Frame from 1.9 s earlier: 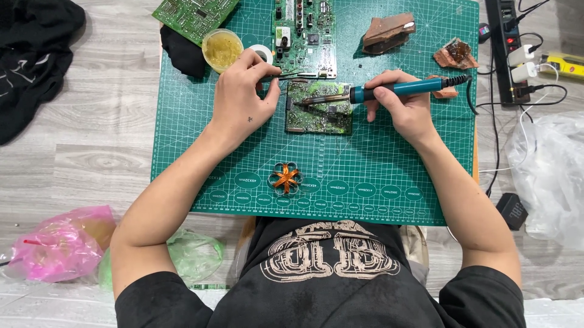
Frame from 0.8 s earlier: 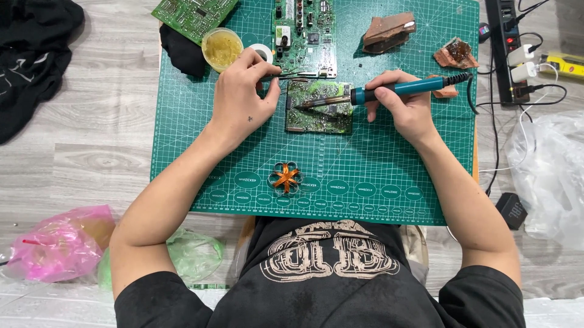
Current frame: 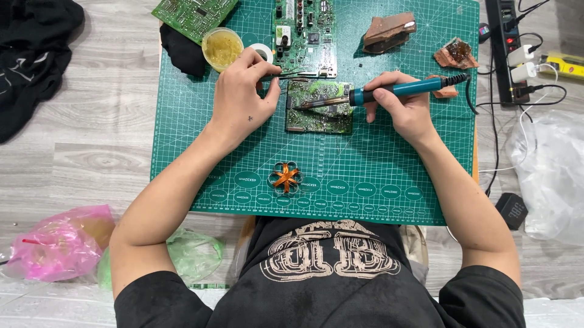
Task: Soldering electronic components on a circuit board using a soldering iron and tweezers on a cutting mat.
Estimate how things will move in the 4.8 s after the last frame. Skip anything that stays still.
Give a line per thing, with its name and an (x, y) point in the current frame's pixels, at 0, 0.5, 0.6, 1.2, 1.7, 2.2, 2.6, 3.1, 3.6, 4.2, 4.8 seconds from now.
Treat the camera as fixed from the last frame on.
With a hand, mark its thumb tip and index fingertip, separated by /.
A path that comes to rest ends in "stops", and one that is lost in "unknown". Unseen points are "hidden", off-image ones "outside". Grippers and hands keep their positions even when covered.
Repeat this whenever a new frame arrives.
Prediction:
right hand: (374, 92)/(368, 87) (375, 92)/(368, 87) (375, 92)/(368, 86) (374, 93)/(368, 87) (376, 92)/(369, 87) (379, 89)/(373, 86) (379, 89)/(373, 85) (386, 86)/(379, 83) stops

